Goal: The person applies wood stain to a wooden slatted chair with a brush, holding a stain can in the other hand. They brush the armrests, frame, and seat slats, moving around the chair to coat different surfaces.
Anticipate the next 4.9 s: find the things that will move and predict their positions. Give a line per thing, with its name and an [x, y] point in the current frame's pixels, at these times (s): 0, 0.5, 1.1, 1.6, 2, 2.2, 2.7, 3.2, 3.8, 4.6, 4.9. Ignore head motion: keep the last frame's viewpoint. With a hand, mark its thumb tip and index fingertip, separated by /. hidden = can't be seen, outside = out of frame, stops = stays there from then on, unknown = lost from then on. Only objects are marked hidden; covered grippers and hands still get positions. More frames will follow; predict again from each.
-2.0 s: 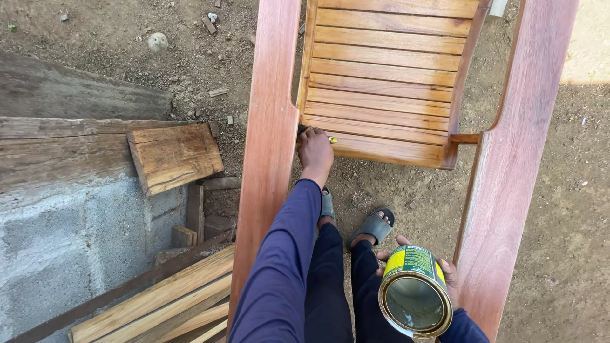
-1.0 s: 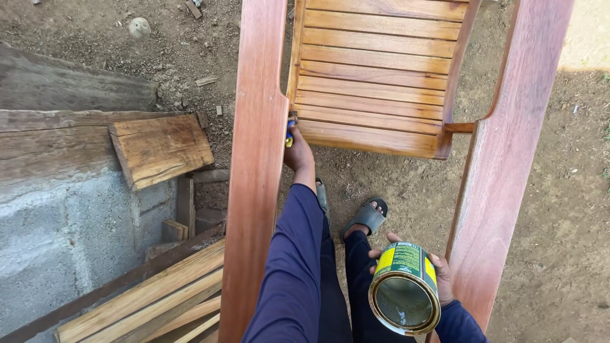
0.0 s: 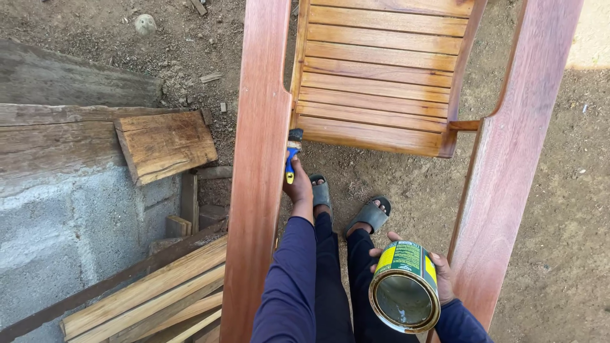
paintbrush with blue and yellow handle: [293, 153] [289, 160] [293, 160] [294, 162] [312, 159] [366, 168] [458, 149] [454, 165] [441, 185] [370, 173] [330, 163]
green and yellow wood stain can: [405, 285] [402, 291] [385, 303] [389, 305] [399, 300] [412, 299] [464, 312] [464, 312] [452, 312] [444, 310] [440, 308]
left hand: [294, 157]/[287, 152] [292, 161]/[283, 158] [292, 165]/[290, 160] [302, 165]/[294, 158] [321, 167]/[314, 155] [370, 179]/[365, 165] [462, 163]/[463, 152] [451, 177]/[455, 169] [438, 202]/[444, 197] [372, 191]/[373, 190] [342, 181]/[341, 174]
right hand: [433, 249]/[388, 234] [430, 255]/[386, 239] [414, 272]/[374, 250] [419, 273]/[377, 252] [432, 267]/[386, 246] [446, 265]/[397, 243] [499, 285]/[441, 259] [499, 283]/[440, 261] [486, 281]/[428, 260] [477, 279]/[420, 258] [472, 275]/[417, 255]

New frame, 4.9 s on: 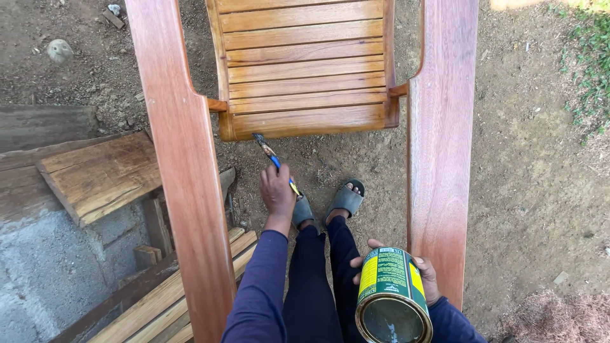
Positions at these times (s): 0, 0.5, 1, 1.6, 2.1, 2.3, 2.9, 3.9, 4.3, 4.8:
paintbrush with blue and yellow handle: [274, 160] [383, 148] [365, 111] [369, 102] [285, 111] [293, 111] [320, 105] [331, 123] [263, 130] [367, 122]
green and yellow wood stain can: [392, 293] [398, 295] [411, 294] [416, 289] [398, 277] [377, 270] [363, 265] [362, 268] [357, 268] [373, 269]
left hand: [292, 176]/[288, 169] [386, 164]/[388, 158] [367, 119]/[373, 116] [372, 103]/[375, 104] [288, 114]/[290, 113] [295, 118]/[288, 117] [324, 109]/[325, 107] [333, 137]/[334, 132] [278, 144]/[276, 137] [372, 139]/[372, 132]
right hand: [418, 255]/[367, 242] [426, 258]/[372, 243] [440, 257]/[385, 241] [444, 251]/[389, 235] [427, 239]/[375, 221] [406, 234]/[358, 216] [395, 229]/[348, 210] [395, 231]/[347, 211] [387, 231]/[338, 211] [400, 232]/[351, 215]

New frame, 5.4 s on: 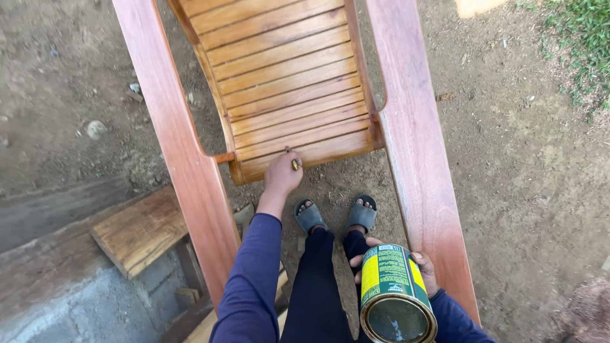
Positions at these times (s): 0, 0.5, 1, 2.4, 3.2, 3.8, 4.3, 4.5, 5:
paintbrush with blue and yellow handle: [292, 159] [351, 109] [315, 125] [345, 105] [348, 108] [354, 106] stops
green and yellow wood stain can: [394, 292] [387, 270] [360, 245] [384, 246] [379, 242] stops
left hand: [300, 165]/[301, 162] [354, 113]/[357, 112] [319, 125]/[317, 128] [343, 105]/[347, 103] [347, 108]/[351, 108] [357, 107]/[361, 107] [359, 108]/[362, 109] [356, 108]/[359, 111] [357, 104]/[358, 106]
right hand: [415, 250]/[364, 240] [413, 233]/[364, 220] [384, 208]/[339, 196] [407, 207]/[360, 198] [402, 203]/[354, 195] stops

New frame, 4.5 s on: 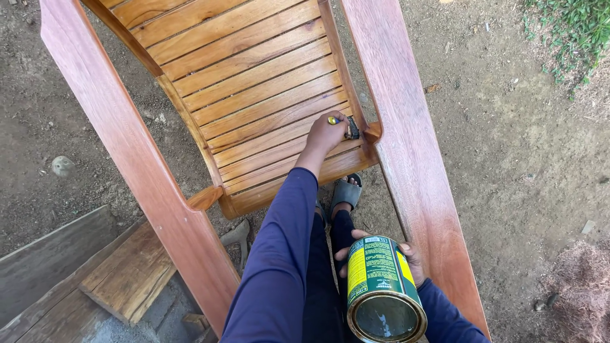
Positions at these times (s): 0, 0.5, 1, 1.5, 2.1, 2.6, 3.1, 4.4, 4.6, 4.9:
paintbrush with blue and yellow handle: [344, 125] [343, 122] [344, 131] [344, 134] [305, 151] [275, 152] [313, 138] [268, 158] [237, 163] [230, 178]
green and yellow wood stain can: [383, 288] [383, 288] [385, 289] [385, 289] [382, 290] [373, 297] [372, 297] [348, 296] [338, 299] [333, 300]
left hand: [344, 123]/[348, 124] [345, 120]/[346, 120] [345, 129]/[348, 130] [346, 134]/[348, 133] [305, 148]/[306, 148] [276, 159]/[279, 154] [319, 144]/[321, 143] [266, 162]/[273, 157] [240, 168]/[244, 167] [231, 180]/[234, 177]
right hand: [402, 243]/[350, 232] [403, 243]/[350, 231] [405, 244]/[352, 233] [404, 242]/[350, 234] [396, 243]/[347, 236] [385, 248]/[335, 241] [385, 249]/[335, 241] [363, 249]/[315, 240] [352, 250]/[306, 243] [345, 250]/[300, 243]

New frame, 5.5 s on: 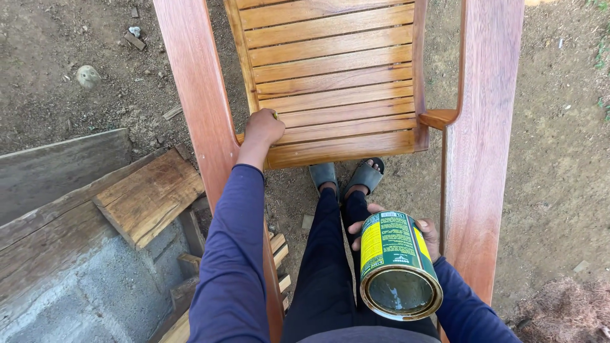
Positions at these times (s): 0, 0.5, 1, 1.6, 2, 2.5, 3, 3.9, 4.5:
paintbrush with blue and yellow handle: [274, 115] [274, 110] [273, 114] [300, 119] [273, 117] [271, 103] [260, 103] [264, 104] [373, 94]
green and yellow wood stain can: [397, 265] [406, 267] [413, 269] [418, 266] [425, 264] [423, 264] [423, 262] [422, 258] [436, 257]
left hand: [275, 123]/[275, 117] [273, 119]/[275, 117] [272, 120]/[271, 113] [301, 124]/[307, 123] [271, 124]/[272, 118] [277, 106]/[279, 109] [263, 110]/[266, 109] [267, 105]/[267, 103] [383, 95]/[383, 95]
right hand: [422, 220]/[366, 206] [429, 224]/[373, 210] [435, 225]/[377, 211] [441, 221]/[382, 209] [446, 220]/[389, 208] [445, 222]/[388, 208] [445, 220]/[389, 206] [443, 215]/[387, 203] [463, 220]/[402, 206]

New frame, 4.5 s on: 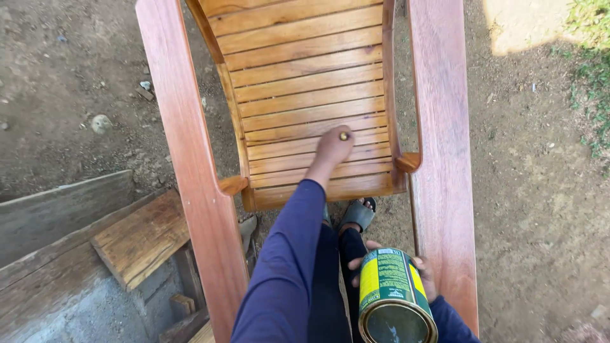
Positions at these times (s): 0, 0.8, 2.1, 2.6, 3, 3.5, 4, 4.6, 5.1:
paintbrush with blue and yellow handle: [344, 136] [287, 133] [264, 127] [235, 130] [280, 121] [241, 130] [301, 117] [368, 104] [372, 100]
green and yellow wood stain can: [395, 296] [404, 283] [364, 261] [333, 252] [326, 253] [352, 250] [385, 241] [412, 234] [415, 232]
left hand: [352, 137]/[354, 137] [291, 136]/[292, 133] [266, 130]/[267, 128] [242, 136]/[241, 131] [284, 126]/[286, 119] [246, 130]/[248, 128] [312, 126]/[312, 120] [372, 109]/[375, 102] [376, 105]/[379, 98]
right hand: [417, 258]/[364, 244] [427, 247]/[374, 232] [387, 225]/[343, 212] [352, 211]/[312, 204] [347, 213]/[307, 202] [370, 209]/[328, 201] [403, 199]/[353, 193] [435, 194]/[381, 186] [438, 193]/[385, 184]

